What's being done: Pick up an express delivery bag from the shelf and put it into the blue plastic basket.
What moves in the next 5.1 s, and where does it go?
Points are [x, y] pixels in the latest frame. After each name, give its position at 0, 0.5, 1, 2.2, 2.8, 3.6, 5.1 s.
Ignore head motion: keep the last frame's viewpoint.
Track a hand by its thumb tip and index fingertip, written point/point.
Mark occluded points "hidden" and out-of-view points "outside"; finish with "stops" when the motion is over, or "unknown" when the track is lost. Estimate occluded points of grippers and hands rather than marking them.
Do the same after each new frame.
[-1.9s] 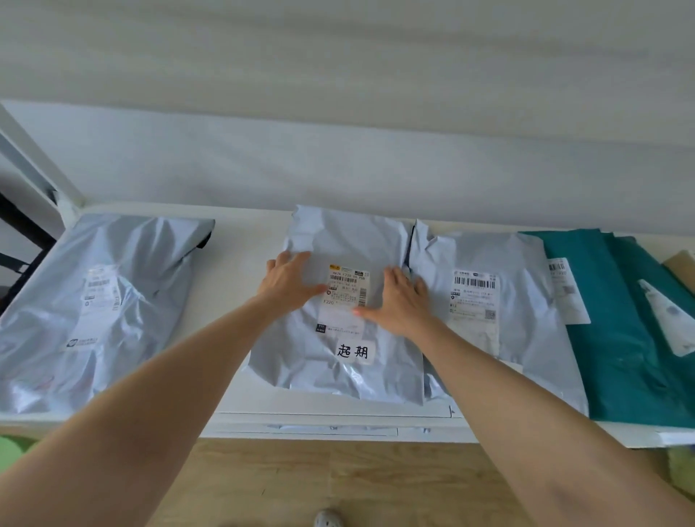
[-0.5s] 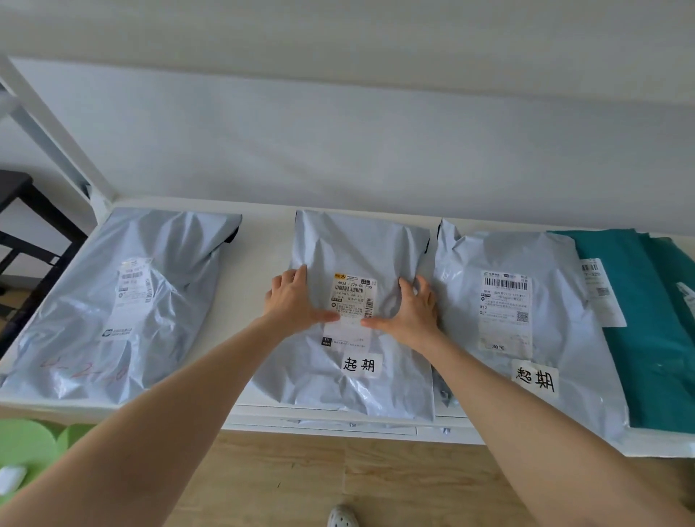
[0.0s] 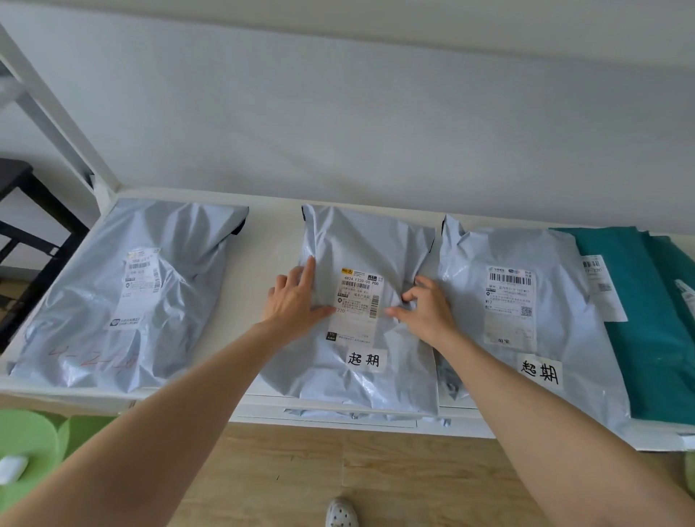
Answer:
gray delivery bag with yellow-marked label: [356, 309] [357, 308] [349, 329] [327, 391] [320, 389] [323, 382] outside
left hand: [333, 304]/[309, 253] [309, 300]/[298, 296] [302, 304]/[274, 307] [299, 396]/[270, 329] [291, 399]/[265, 319] [295, 397]/[263, 333] outside
right hand: [387, 311]/[401, 305] [406, 301]/[405, 309] [407, 296]/[402, 295] [340, 397]/[380, 365] [334, 407]/[375, 349] [336, 402]/[378, 342] outside

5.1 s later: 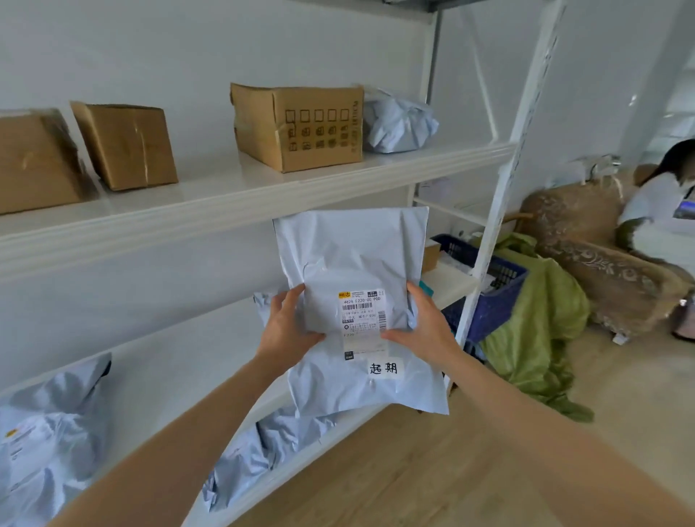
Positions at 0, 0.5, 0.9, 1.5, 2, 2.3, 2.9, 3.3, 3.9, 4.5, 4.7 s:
gray delivery bag with yellow-marked label: [358, 311] [516, 300] [598, 304] [603, 258] [594, 240] [592, 234] [553, 227] [517, 231] [477, 257] [455, 266] [454, 267]
left hand: [324, 335]/[304, 284] [479, 316]/[455, 268] [566, 312]/[539, 270] [576, 266]/[560, 235] [573, 249]/[554, 224] [576, 242]/[554, 222] [542, 236]/[521, 220] [509, 237]/[490, 226] [470, 262]/[452, 253] [446, 268]/[431, 261] [444, 269]/[432, 263]
right hand: [378, 331]/[398, 279] [536, 321]/[552, 273] [622, 326]/[640, 283] [622, 276]/[637, 247] [611, 251]/[616, 228] [604, 242]/[598, 221] [562, 232]/[553, 216] [526, 235]/[516, 222] [484, 253]/[475, 247] [461, 261]/[450, 257] [460, 263]/[450, 257]

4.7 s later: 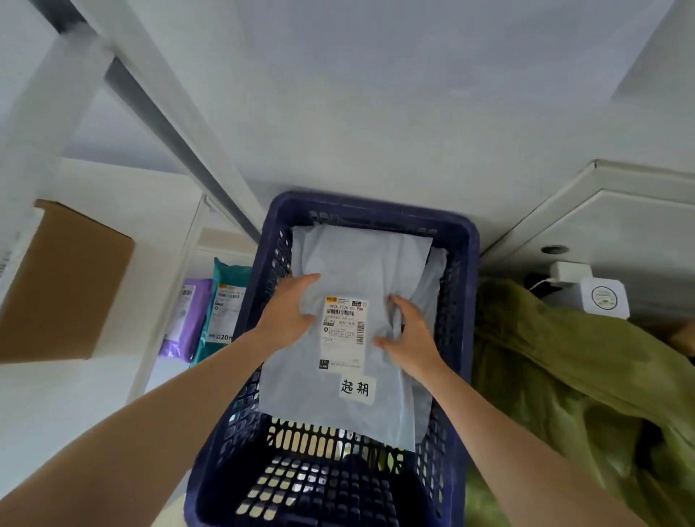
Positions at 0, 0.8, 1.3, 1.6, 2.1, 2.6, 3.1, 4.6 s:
gray delivery bag with yellow-marked label: [346, 331] [346, 331] [338, 356] stops
left hand: [311, 316]/[316, 275] [331, 336]/[333, 296] [309, 354]/[308, 301] [288, 448]/[276, 377] outside outside outside outside
right hand: [373, 338]/[392, 294] [372, 337]/[380, 289] [378, 353]/[389, 299] [353, 423]/[377, 358] outside outside outside outside

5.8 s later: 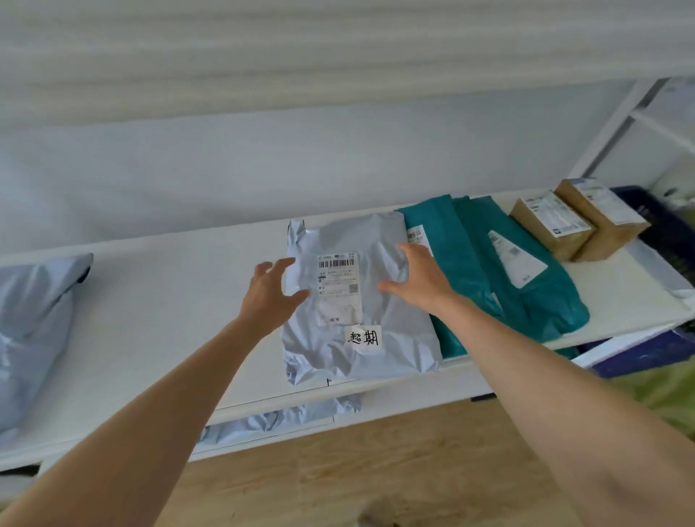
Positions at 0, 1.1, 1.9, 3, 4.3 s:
gray delivery bag with white barcode label: [353, 299] [354, 298] [296, 329] outside outside
left hand: [308, 290]/[292, 256] [307, 285]/[304, 287] [219, 285]/[219, 285] [218, 446]/[234, 410] outside
right hand: [377, 283]/[400, 241] [378, 276]/[385, 292] [350, 286]/[356, 297] outside outside

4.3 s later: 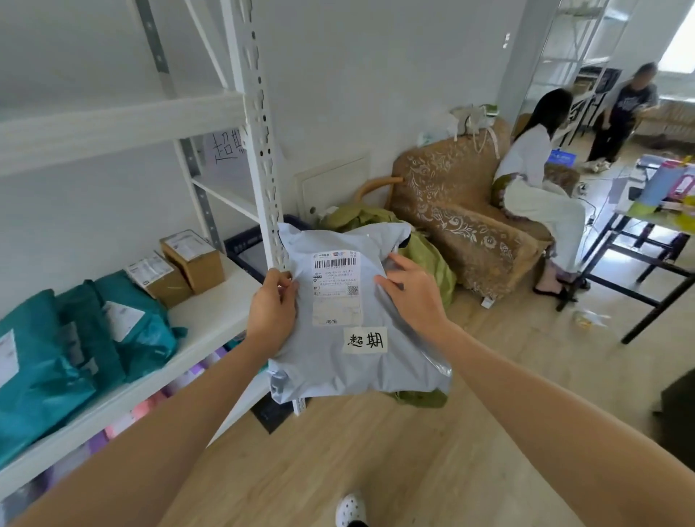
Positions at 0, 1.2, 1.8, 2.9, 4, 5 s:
gray delivery bag with white barcode label: [347, 310] [360, 212] [317, 221] [283, 247] [288, 256] [288, 256]
left hand: [293, 279]/[290, 288] [327, 208]/[327, 212] [289, 223]/[291, 223] [262, 253]/[249, 236] [272, 253]/[260, 237] [324, 216]/[310, 203]
right hand: [379, 279]/[385, 291] [368, 202]/[372, 207] [322, 209]/[318, 212] [286, 239]/[277, 226] [289, 243]/[280, 223] [335, 197]/[327, 189]

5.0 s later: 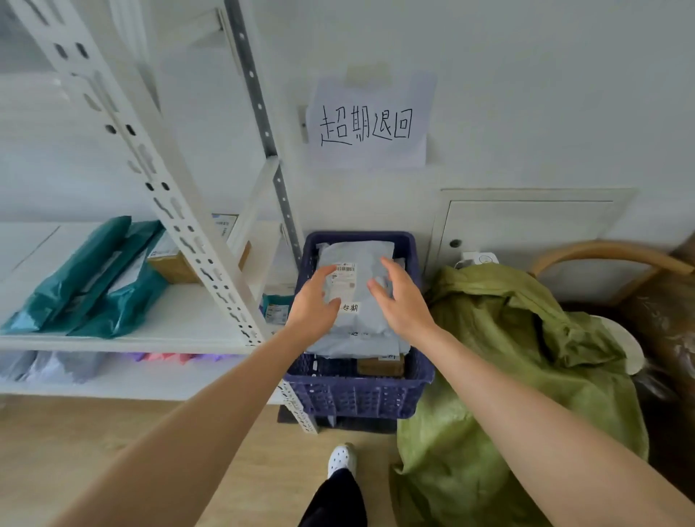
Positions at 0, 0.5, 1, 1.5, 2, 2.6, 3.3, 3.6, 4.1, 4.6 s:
teal delivery bag: [67, 277] [67, 277] [67, 277] [67, 277] [67, 277] [67, 277] [65, 278] [66, 282] [9, 288] outside
left hand: [336, 296]/[333, 263] [221, 333]/[223, 291] [47, 344]/[53, 301] outside outside [10, 286]/[19, 275] [42, 278]/[50, 271] [42, 279]/[49, 280] outside outside
right hand: [367, 279]/[381, 254] [265, 319]/[281, 287] [90, 324]/[117, 292] [37, 309]/[66, 284] [52, 275]/[75, 257] [44, 278]/[75, 260] [53, 281]/[92, 263] [56, 280]/[91, 268] [0, 302]/[43, 283] outside

